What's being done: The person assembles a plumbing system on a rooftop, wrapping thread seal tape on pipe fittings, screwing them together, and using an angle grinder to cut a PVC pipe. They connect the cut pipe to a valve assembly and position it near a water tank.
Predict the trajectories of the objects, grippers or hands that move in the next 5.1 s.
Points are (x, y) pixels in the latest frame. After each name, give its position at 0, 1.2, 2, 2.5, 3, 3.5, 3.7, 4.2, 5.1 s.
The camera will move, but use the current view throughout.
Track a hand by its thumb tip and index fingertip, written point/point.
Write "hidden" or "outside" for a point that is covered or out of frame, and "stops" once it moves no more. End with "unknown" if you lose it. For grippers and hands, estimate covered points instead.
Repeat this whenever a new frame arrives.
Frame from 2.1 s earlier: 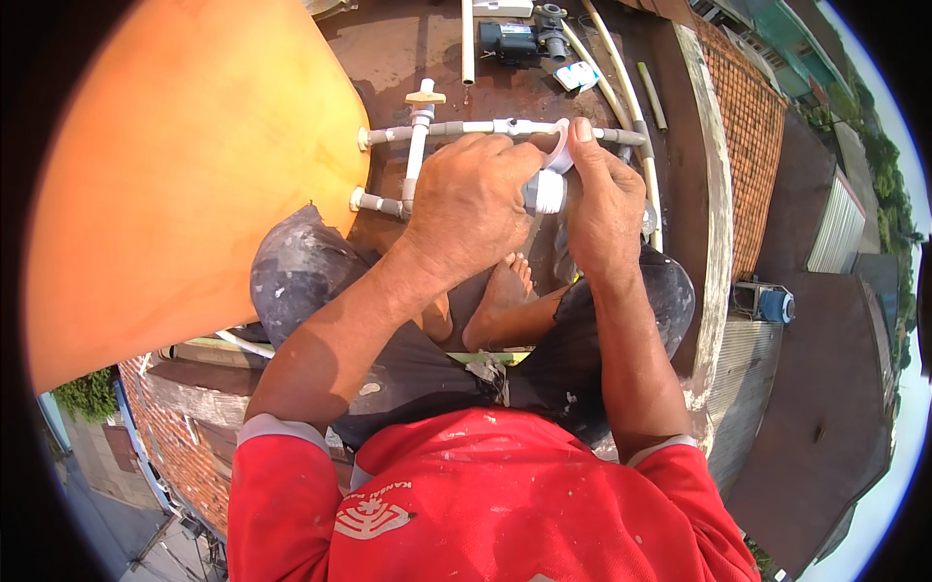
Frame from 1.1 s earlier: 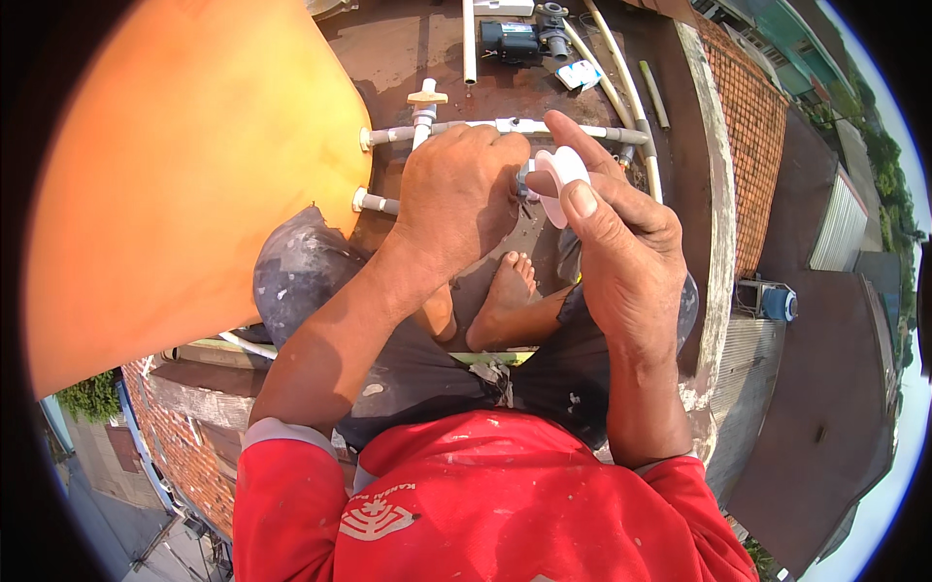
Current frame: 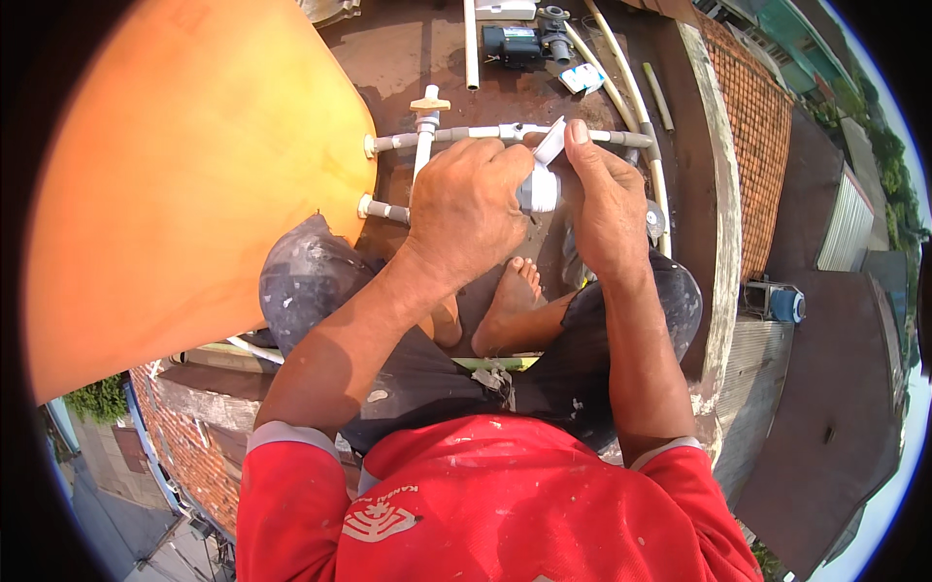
white thread seal tape spool: (552, 141) (541, 250) (560, 175) (578, 189) (555, 182) (574, 158) (567, 149) (588, 194) (560, 193)
grey PVC threaded adapter: (536, 191) (524, 183) (534, 199) (541, 205) (528, 190) (546, 204) (541, 198) (559, 186) (562, 68)
left hand: (511, 186)/(512, 177) (504, 188)/(501, 181) (531, 205)/(529, 188) (524, 208)/(532, 190) (524, 203)/(518, 191) (525, 207)/(530, 187) (544, 217)/(537, 183) (569, 194)/(565, 173) (549, 52)/(559, 52)
right hand: (569, 130)/(533, 142) (534, 268)/(527, 251) (570, 183)/(544, 189) (575, 203)/(559, 180) (555, 201)/(540, 199) (569, 171)/(552, 166) (573, 140)/(549, 163) (578, 205)/(586, 205) (567, 147)/(589, 138)

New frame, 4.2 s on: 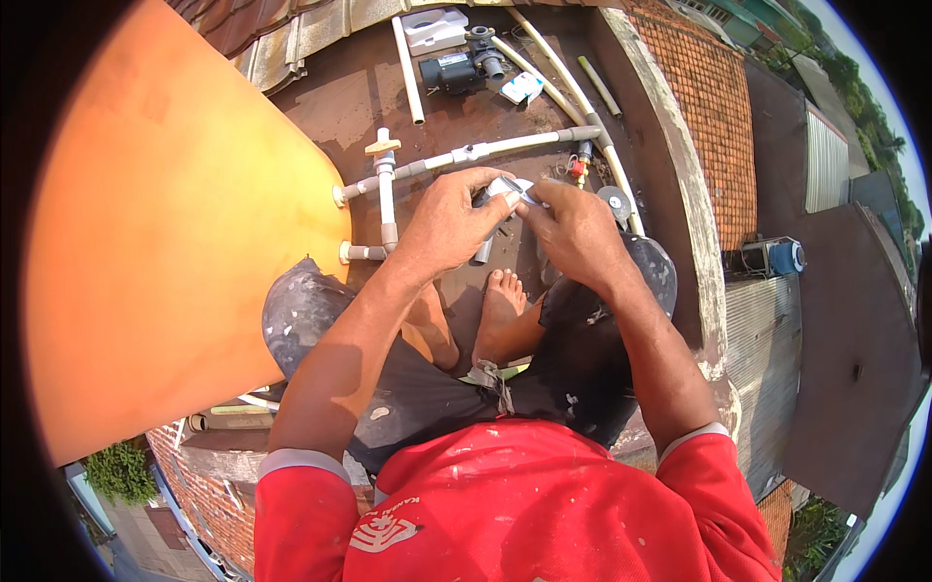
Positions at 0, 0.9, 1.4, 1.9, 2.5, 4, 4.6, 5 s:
grey PVC threaded adapter: (499, 192) (492, 87) (488, 25) (476, 28) (477, 25) (482, 27) (487, 38) (489, 31)
left hand: (508, 197)/(504, 180) (476, 75)/(486, 73) (483, 28)/(484, 21) (471, 30)/(465, 17) (480, 35)/(475, 19) (500, 51)/(467, 34) (505, 55)/(473, 35) (506, 52)/(474, 35)
right hand: (518, 204)/(531, 204) (514, 158)/(535, 145) (491, 18)/(500, 18) (471, 20)/(481, 18) (477, 27)/(485, 18) (477, 23)/(486, 18) (495, 32)/(487, 30) (485, 31)/(491, 27)

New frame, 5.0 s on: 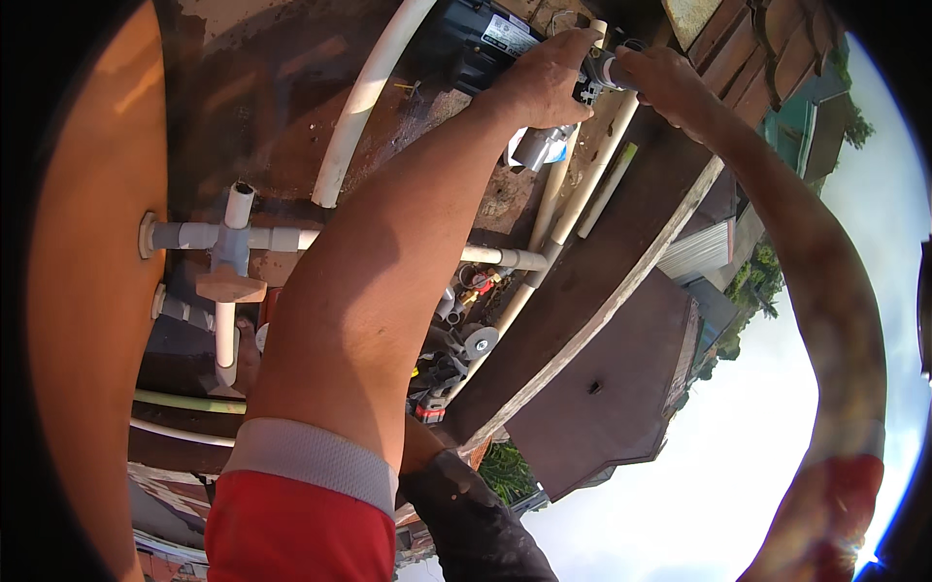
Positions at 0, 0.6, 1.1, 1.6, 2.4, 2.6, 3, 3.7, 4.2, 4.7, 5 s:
grey PVC threaded adapter: (616, 71) (610, 70) (608, 68) (615, 72) (609, 67) (630, 86) (631, 89) (594, 59) (614, 79) (625, 84) (619, 72)
left hand: (586, 106)/(594, 36) (582, 105)/(594, 36) (583, 101)/(595, 33) (587, 106)/(599, 40) (570, 109)/(582, 30) (579, 116)/(592, 45) (579, 110)/(594, 40) (571, 110)/(583, 31) (582, 117)/(594, 51) (592, 109)/(603, 54) (588, 110)/(595, 62)
right hand: (614, 66)/(626, 69) (606, 68)/(627, 73) (608, 76)/(624, 66) (605, 68)/(620, 72) (680, 28)/(670, 27) (631, 47)/(628, 21) (640, 39)/(633, 33) (659, 29)/(644, 38) (657, 49)/(655, 53) (647, 94)/(646, 84) (650, 85)/(650, 80)

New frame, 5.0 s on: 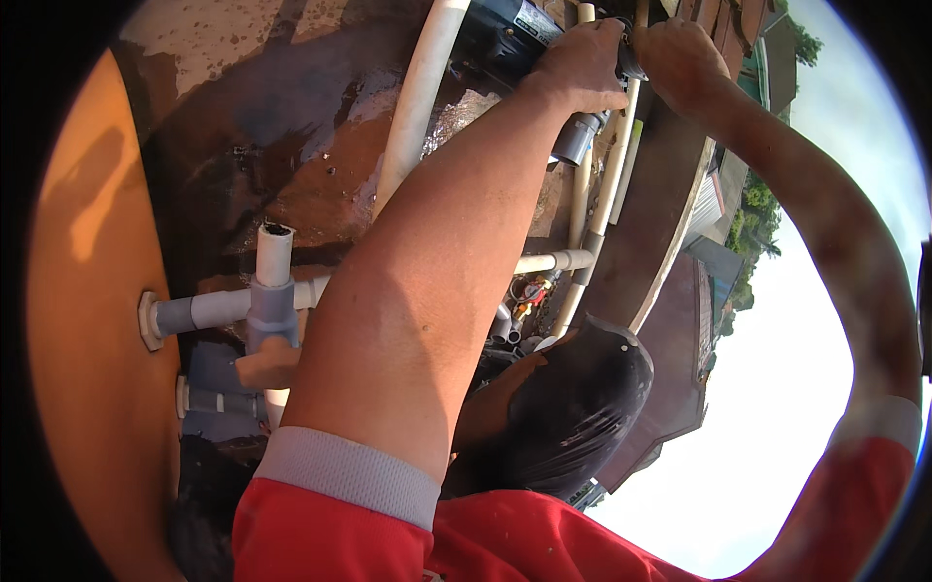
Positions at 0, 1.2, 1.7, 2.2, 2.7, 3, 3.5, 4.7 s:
grey PVC threaded adapter: (636, 55) (640, 60) (638, 51) (647, 59) (663, 66) (673, 71) (692, 82) hidden
left hand: (619, 97)/(614, 48) (627, 88)/(623, 46) (623, 93)/(622, 34) (626, 89)/(621, 38) (622, 94)/(612, 35) (623, 86)/(607, 34) (611, 98)/(596, 22) (713, 99)/(695, 81)
right hand: (668, 64)/(668, 59) (666, 62)/(670, 63) (672, 71)/(667, 62) (685, 86)/(672, 64) (659, 71)/(647, 58) (635, 56)/(636, 42) (622, 44)/(649, 23) (493, 324)/(501, 318)

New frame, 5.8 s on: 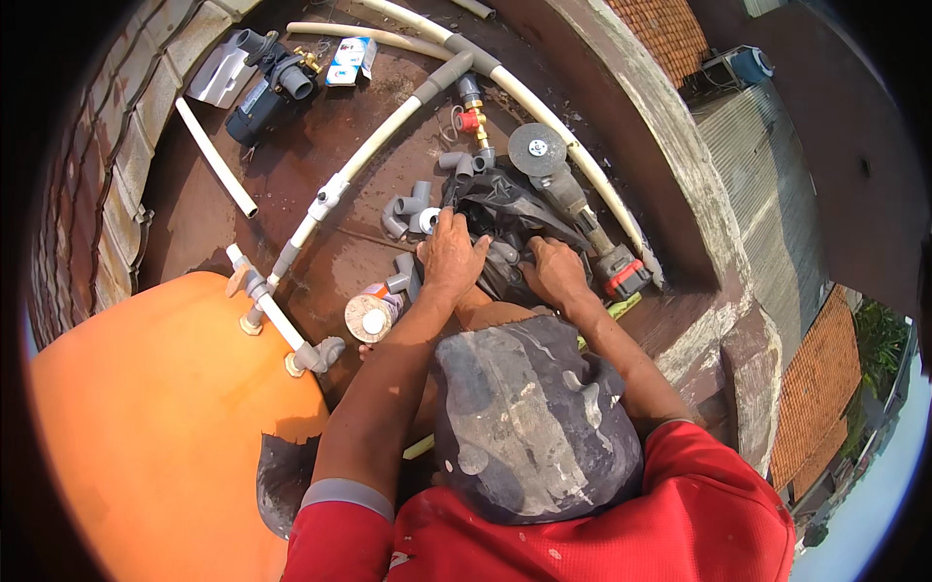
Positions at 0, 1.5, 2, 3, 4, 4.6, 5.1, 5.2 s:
red and brass valve assembly with grey PVC ends: (472, 119) (484, 117) (446, 136) (342, 186) (331, 130) (342, 117) (329, 128) (329, 131)
left hand: (489, 246)/(465, 221) (467, 295)/(462, 270) (437, 186)/(397, 151) (253, 219)/(362, 158) (341, 157)/(359, 145) (362, 128)/(363, 127) (347, 144)/(349, 131) (346, 145)/(349, 135)
right hand: (525, 265)/(532, 247) (456, 119)/(483, 118) (440, 135)/(449, 120) (303, 136)/(341, 132) (307, 109)/(323, 110) (321, 93)/(335, 97) (423, 288)/(426, 283) (425, 295)/(427, 289)

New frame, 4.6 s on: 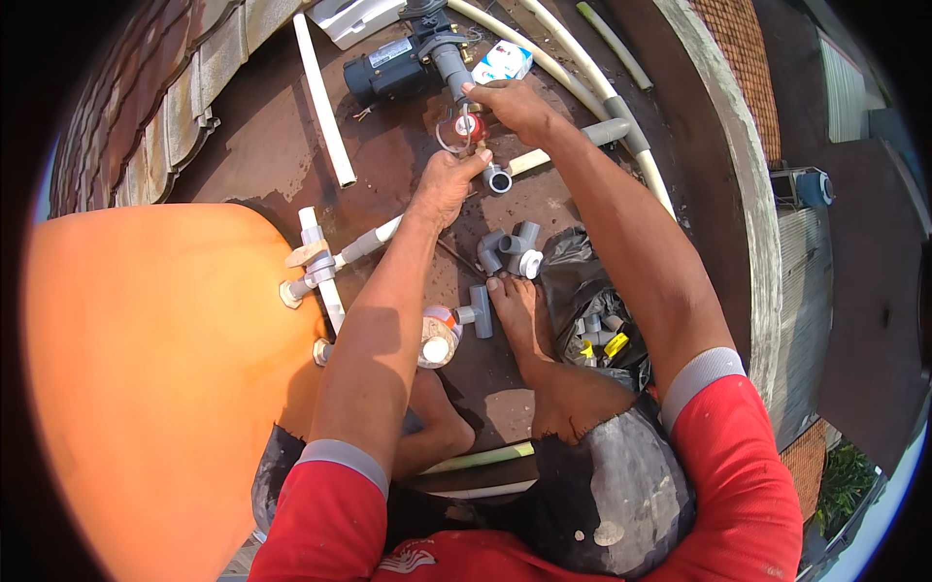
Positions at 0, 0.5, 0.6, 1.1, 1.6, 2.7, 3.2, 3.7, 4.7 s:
red and brass valve assembly with grey PVC ends: (470, 127) (455, 133) (453, 136) (455, 132) (454, 128) (464, 144) (465, 152) (472, 157) (454, 171)
left hand: (490, 150)/(489, 148) (470, 160)/(473, 145) (468, 161)/(471, 149) (473, 159)/(477, 148) (472, 152)/(478, 143) (452, 143)/(475, 141) (445, 93)/(458, 128) (451, 95)/(476, 123) (437, 103)/(480, 129)
right hand: (461, 91)/(467, 101) (487, 332)/(489, 327) (483, 337)/(484, 330) (483, 317)/(485, 319) (484, 311)/(490, 309) (495, 206)/(485, 209) (511, 221)/(514, 219) (526, 215)/(517, 222) (512, 249)/(495, 236)

